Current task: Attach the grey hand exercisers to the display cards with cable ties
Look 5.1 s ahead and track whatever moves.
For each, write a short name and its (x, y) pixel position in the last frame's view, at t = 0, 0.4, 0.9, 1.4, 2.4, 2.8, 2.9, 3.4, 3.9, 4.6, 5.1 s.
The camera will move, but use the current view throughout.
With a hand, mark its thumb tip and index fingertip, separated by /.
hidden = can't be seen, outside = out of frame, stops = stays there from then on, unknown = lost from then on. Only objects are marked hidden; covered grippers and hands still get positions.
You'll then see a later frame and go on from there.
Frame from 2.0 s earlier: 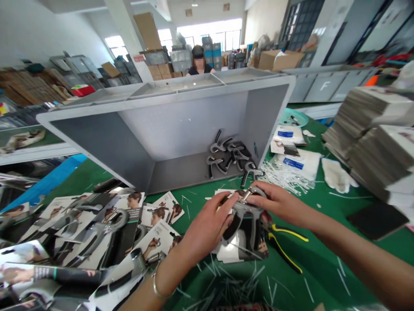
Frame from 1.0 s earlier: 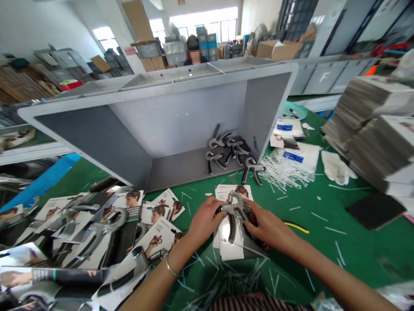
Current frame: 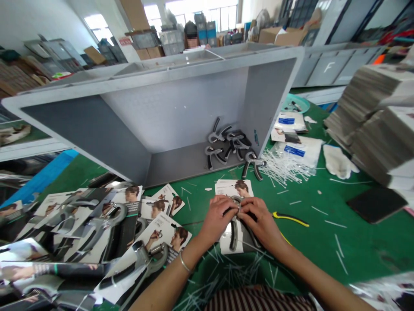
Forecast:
left hand: (239, 209)/(241, 211) (238, 209)/(240, 209) (238, 208)/(240, 209) (238, 211)/(241, 211) (240, 210)/(240, 213) (251, 238)/(252, 239) (248, 238)/(245, 230) (226, 241)/(228, 234) (219, 234)/(221, 237) (226, 236)/(228, 237) (228, 232)/(231, 232)
right hand: (240, 213)/(240, 216) (240, 217)/(239, 222) (239, 219)/(241, 225) (240, 216)/(240, 220) (242, 212)/(238, 207) (242, 211)/(239, 208) (246, 214)/(243, 213) (239, 248)/(236, 248) (246, 247)/(240, 250) (246, 247)/(243, 252) (238, 237)/(237, 241)

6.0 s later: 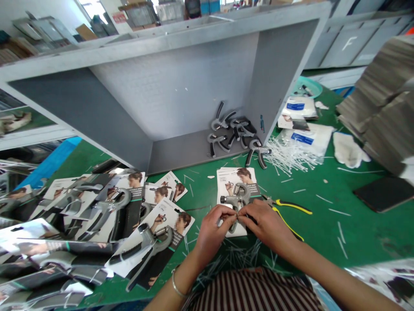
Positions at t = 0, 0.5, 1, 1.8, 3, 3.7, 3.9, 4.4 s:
grey hand exerciser: (240, 202) (239, 203) (239, 202) (240, 202) (226, 203) (232, 209) stops
printed display card: (241, 204) (240, 203) (239, 203) (241, 204) (225, 203) (231, 204) stops
yellow and black cutting pliers: (282, 211) (282, 211) (282, 211) (282, 211) (289, 241) (268, 239) (266, 234) (265, 226)
left hand: (233, 217)/(236, 217) (233, 219)/(235, 218) (232, 220)/(233, 222) (236, 229)/(232, 212) (218, 215)/(209, 198) (224, 215)/(218, 193) (226, 219)/(222, 193) (225, 217)/(221, 192)
right hand: (239, 217)/(241, 220) (241, 218)/(242, 222) (237, 220)/(238, 221) (237, 224)/(236, 227) (312, 255)/(273, 241) (273, 253)/(264, 251) (271, 247)/(263, 249) (267, 237)/(265, 247)

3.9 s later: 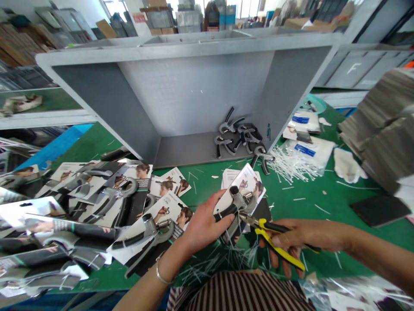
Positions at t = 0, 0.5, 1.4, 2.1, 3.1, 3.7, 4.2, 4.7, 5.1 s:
grey hand exerciser: (239, 207) (238, 206) (238, 207) (236, 206) (232, 178) (235, 184) (192, 159) (168, 173) (147, 185)
printed display card: (239, 203) (239, 203) (238, 203) (236, 206) (238, 186) (243, 194) (191, 158) (168, 174) (147, 188)
yellow and black cutting pliers: (268, 232) (268, 225) (267, 225) (262, 224) (236, 237) (240, 235) (269, 227) (291, 221) (293, 216)
left hand: (230, 215)/(229, 191) (230, 213)/(228, 190) (230, 212)/(227, 191) (229, 209)/(225, 192) (220, 189)/(219, 180) (225, 192)/(223, 184) (187, 171)/(178, 163) unknown
right hand: (274, 243)/(265, 246) (270, 234)/(267, 245) (274, 236)/(269, 239) (260, 230)/(264, 239) (238, 248)/(219, 244) (238, 236)/(232, 245) unknown

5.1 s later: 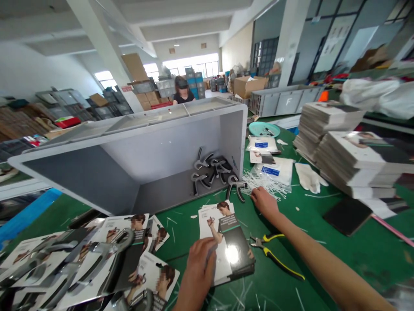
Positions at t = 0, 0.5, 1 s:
white cable tie: hidden (241, 205) (215, 230)
left hand: (213, 252)/(219, 244) (214, 240)/(223, 230) (211, 235)/(215, 239)
right hand: (253, 195)/(254, 196) (250, 210)/(250, 213) (220, 228)/(219, 226)

